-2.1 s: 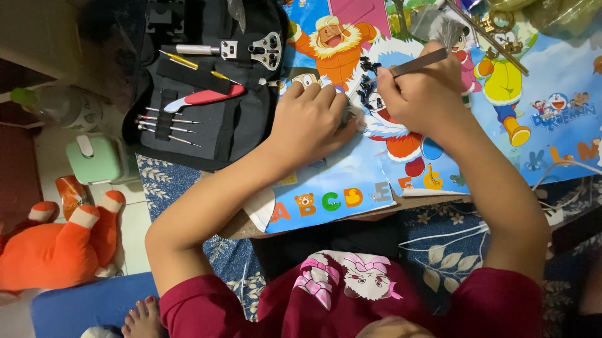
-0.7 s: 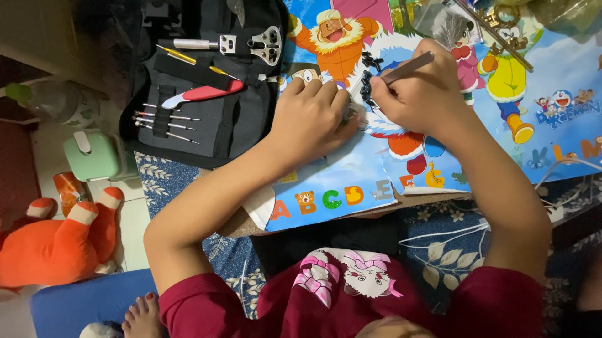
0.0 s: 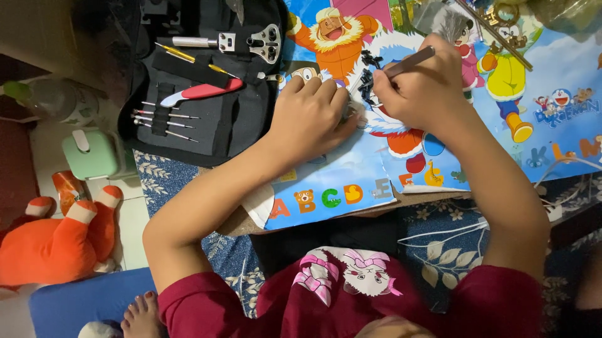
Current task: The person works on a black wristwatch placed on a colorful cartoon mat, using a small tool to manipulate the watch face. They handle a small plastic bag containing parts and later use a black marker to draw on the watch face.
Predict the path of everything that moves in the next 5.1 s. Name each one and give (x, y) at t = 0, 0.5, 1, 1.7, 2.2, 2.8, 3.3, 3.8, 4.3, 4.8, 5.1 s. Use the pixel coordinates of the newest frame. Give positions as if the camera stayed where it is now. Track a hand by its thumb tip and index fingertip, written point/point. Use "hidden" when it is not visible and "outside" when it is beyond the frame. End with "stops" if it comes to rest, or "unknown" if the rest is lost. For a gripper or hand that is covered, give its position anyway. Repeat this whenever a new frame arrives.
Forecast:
dark metal tweezers: (404, 66) (401, 66) (402, 66) (410, 51) (405, 62) (401, 67) (401, 74) (402, 70) (399, 69) (431, 49) (437, 54)
right hand: (380, 68)/(392, 84) (377, 69)/(392, 84) (376, 70)/(390, 84) (380, 63)/(385, 93) (380, 69)/(392, 84) (375, 69)/(389, 83) (376, 76)/(392, 92) (377, 74)/(392, 88) (374, 75)/(393, 89) (399, 54)/(402, 65) (405, 61)/(410, 79)

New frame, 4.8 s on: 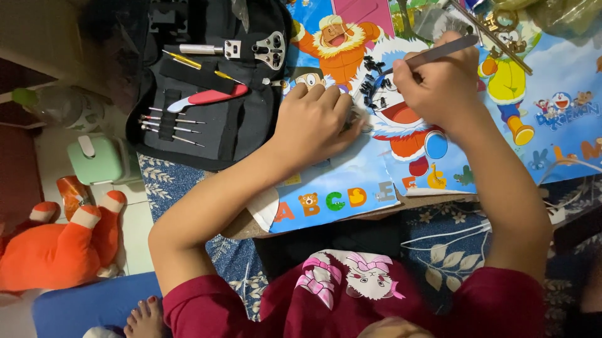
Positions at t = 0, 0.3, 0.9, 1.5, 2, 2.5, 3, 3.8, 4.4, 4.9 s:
dark metal tweezers: (431, 56) (437, 61) (411, 89) (425, 81) (431, 76) (425, 79) (426, 78) (429, 64) (417, 80) (406, 87)
right hand: (400, 61)/(402, 72) (405, 67)/(411, 85) (387, 98)/(399, 101) (401, 88)/(418, 100) (411, 78)/(419, 84) (408, 92)/(416, 88) (409, 92)/(420, 89) (404, 69)/(415, 78) (388, 86)/(396, 101) (379, 89)/(388, 99)

